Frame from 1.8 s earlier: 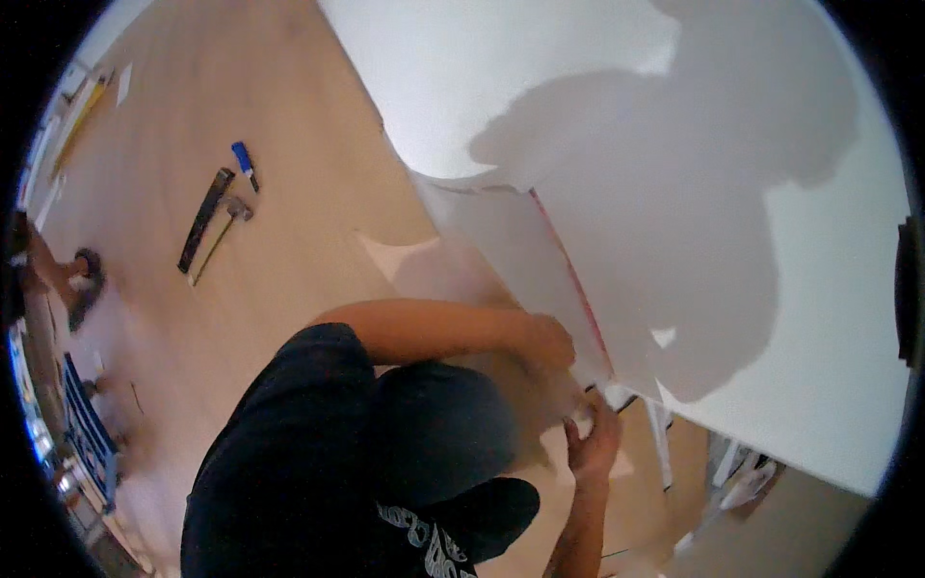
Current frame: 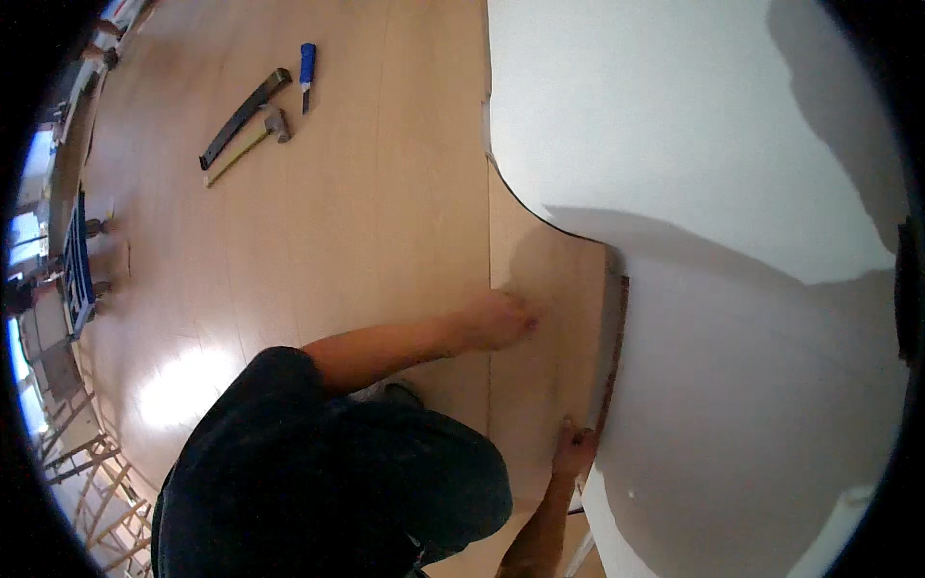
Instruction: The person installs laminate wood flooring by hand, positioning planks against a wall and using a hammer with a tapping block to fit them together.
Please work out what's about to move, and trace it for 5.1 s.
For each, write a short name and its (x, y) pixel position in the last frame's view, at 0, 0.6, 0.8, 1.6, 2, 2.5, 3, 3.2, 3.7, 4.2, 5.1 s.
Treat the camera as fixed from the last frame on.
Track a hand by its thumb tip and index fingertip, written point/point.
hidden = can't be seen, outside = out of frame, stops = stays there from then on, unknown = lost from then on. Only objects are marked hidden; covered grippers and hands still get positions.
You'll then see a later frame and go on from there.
light wood laminate plank with curved cut end: (546, 354) (526, 367) (518, 354) (508, 348) (519, 361) (520, 363) (506, 362) (510, 364) (512, 363) (508, 359) (526, 342)
left hand: (514, 315)/(508, 312) (581, 344)/(584, 337) (571, 321)/(575, 316) (564, 308)/(566, 302) (563, 321)/(567, 318) (563, 326)/(564, 322) (565, 322)/(570, 322) (565, 326)/(571, 326) (557, 328)/(570, 322) (535, 333)/(560, 326) (242, 210)/(248, 190)
right hand: (567, 421)/(569, 435) (565, 426)/(572, 428) (546, 461)/(558, 457) (540, 456)/(553, 449) (539, 460)/(556, 456) (541, 469)/(554, 461) (542, 467)/(558, 459) (541, 468)/(558, 462) (532, 463)/(549, 468) (533, 469)/(551, 467) (422, 461)/(447, 460)

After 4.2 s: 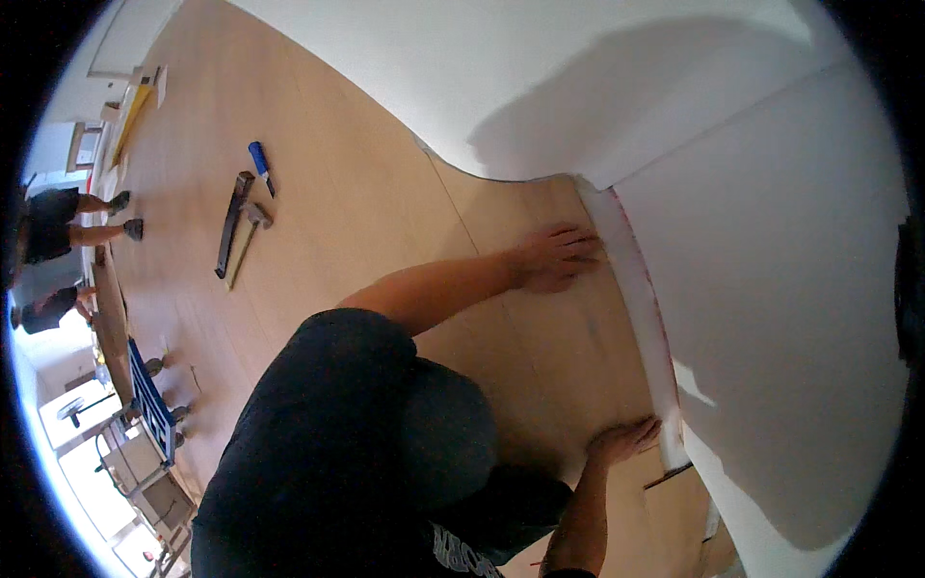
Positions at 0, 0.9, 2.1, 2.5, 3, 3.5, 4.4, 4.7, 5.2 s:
light wood laminate plank with curved cut end: (567, 321) (576, 296) (576, 296) (576, 296) (576, 296) (576, 296) (576, 296) (576, 296) (579, 257)
left hand: (574, 281)/(596, 263) (273, 286)/(272, 269) unknown
right hand: (635, 425)/(654, 416) (524, 455)/(548, 445) (553, 453)/(567, 448) (553, 456)/(573, 452) (549, 457)/(565, 449) (527, 454)/(551, 442) (546, 446)/(565, 440) (574, 437)/(590, 428) (577, 173)/(587, 163)

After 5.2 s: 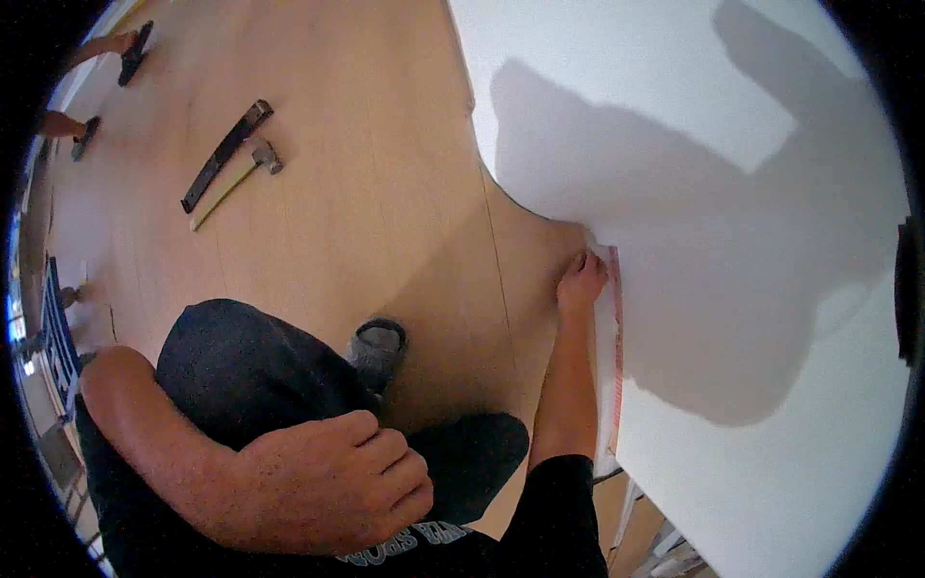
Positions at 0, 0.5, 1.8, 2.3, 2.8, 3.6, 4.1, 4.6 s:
light wood laminate plank with curved cut end: (546, 325) (551, 333) (541, 337) (507, 295) stops
left hand: (382, 509)/(406, 485) (421, 431)/(456, 403) (495, 411)/(511, 390) (437, 398)/(474, 373) (405, 339)/(442, 318) (392, 341)/(405, 321) (412, 352)/(425, 338) (394, 335)/(421, 313)
right hand: (576, 259)/(586, 252) (585, 262)/(593, 257) (566, 255)/(587, 249) (514, 414)/(540, 400) (497, 402)/(524, 389) (498, 392)/(517, 383) (504, 401)/(524, 391) (496, 408)/(520, 398)

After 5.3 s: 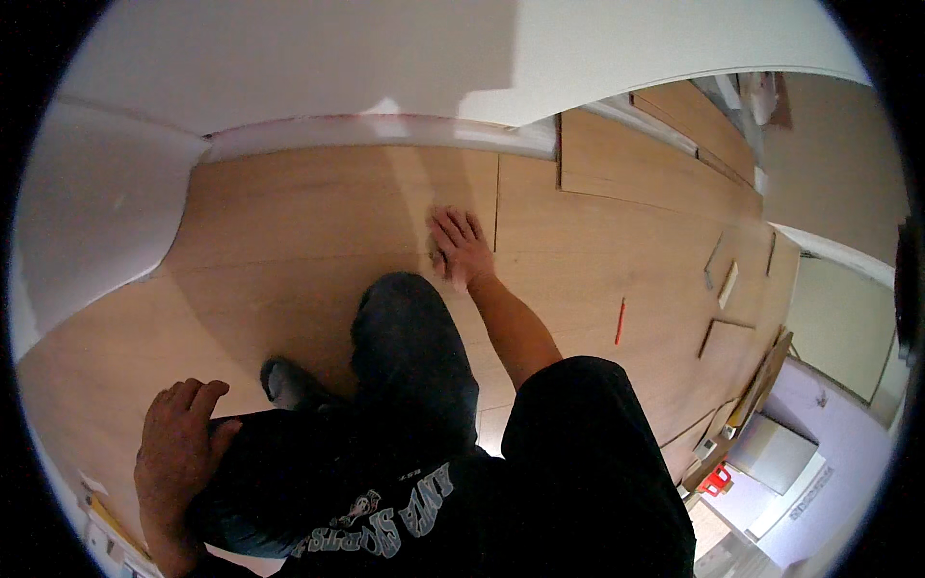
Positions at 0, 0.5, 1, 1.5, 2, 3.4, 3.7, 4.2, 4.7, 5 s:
light wood laminate plank with curved cut end: (335, 202) (335, 202) (335, 202) (335, 202) (335, 202) (335, 202) (335, 202) (349, 219) (353, 208) (347, 204)
left hand: (228, 430)/(216, 393) (223, 432)/(213, 394) (228, 428)/(218, 393) (237, 424)/(226, 387) (241, 415)/(224, 389) (206, 257)/(180, 211) (280, 184)/(272, 160) (289, 203)/(288, 180) (281, 196)/(273, 170) (284, 179)/(260, 173)
right hand: (439, 257)/(430, 220) (432, 255)/(427, 224) (435, 256)/(430, 226) (436, 255)/(431, 229) (443, 248)/(441, 220) (517, 262)/(528, 248) (534, 262)/(545, 248) (530, 300)/(543, 285) (521, 293)/(536, 275) (523, 293)/(538, 274)

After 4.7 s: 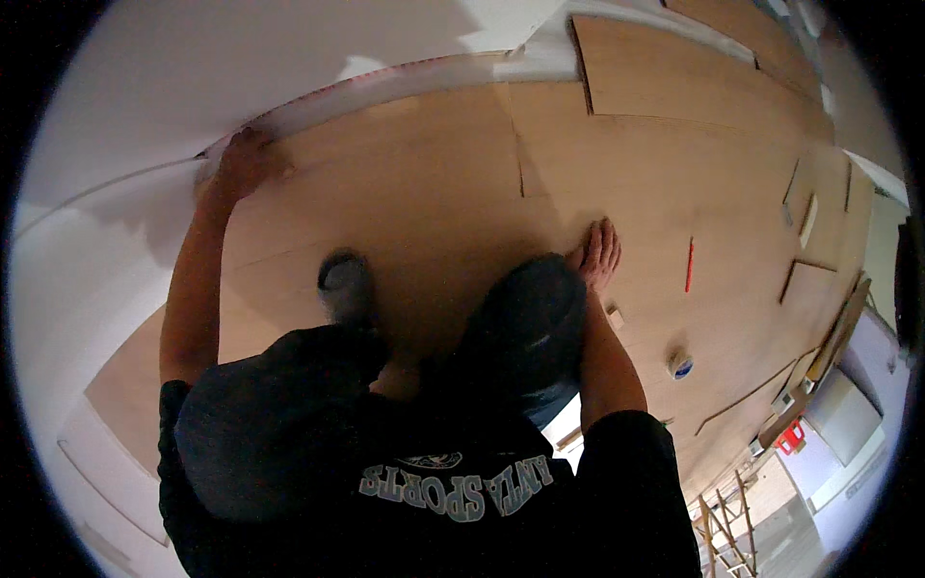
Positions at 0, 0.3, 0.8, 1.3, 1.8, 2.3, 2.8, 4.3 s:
light wood laminate plank with curved cut end: (369, 166) (359, 164) (355, 176) (353, 178) (349, 180) (347, 174) (354, 176) (362, 179)
left hand: (282, 172)/(270, 147) (278, 155)/(256, 155) (255, 164)/(239, 179) (254, 168)/(236, 178) (264, 144)/(243, 165) (264, 133)/(244, 154) (264, 141)/(248, 150) (320, 139)/(307, 130)

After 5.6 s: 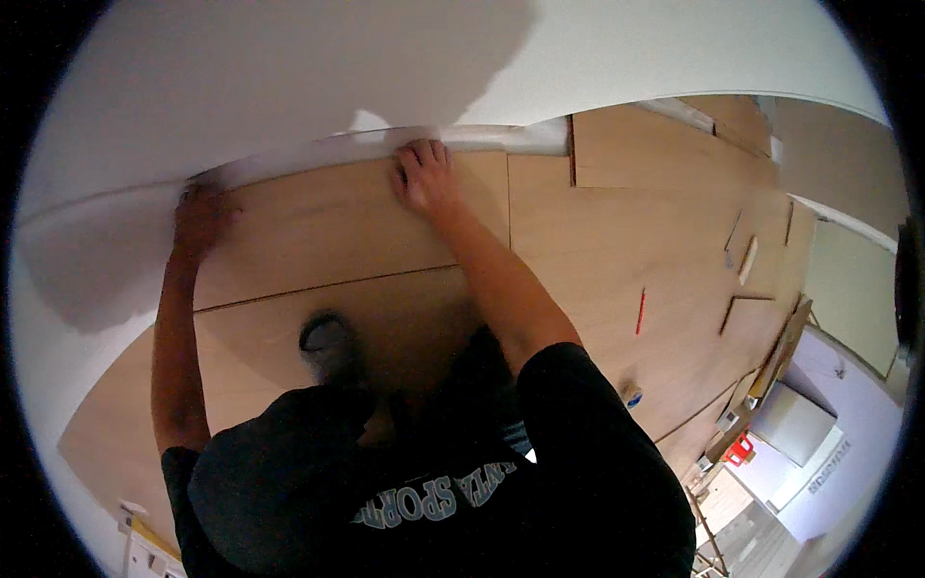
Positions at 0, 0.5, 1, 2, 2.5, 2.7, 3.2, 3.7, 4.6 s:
light wood laminate plank with curved cut end: (347, 224) (340, 230) (320, 239) (289, 246) (275, 262) (277, 264) (289, 257) (334, 225) (300, 216)
left hand: (229, 215)/(219, 193) (217, 204)/(210, 200) (201, 197)/(191, 200) (193, 201)/(183, 203) (184, 202)/(171, 216) (185, 210)/(169, 221) (187, 209)/(177, 210) (208, 213)/(205, 202) (244, 281)/(215, 249)
right hand: (395, 173)/(402, 153) (380, 173)/(385, 159) (501, 184)/(503, 167) (504, 214)/(513, 175) (505, 217)/(514, 176) (504, 215)/(511, 178) (509, 215)/(516, 182) (520, 192)/(526, 167) (375, 181)/(365, 154)

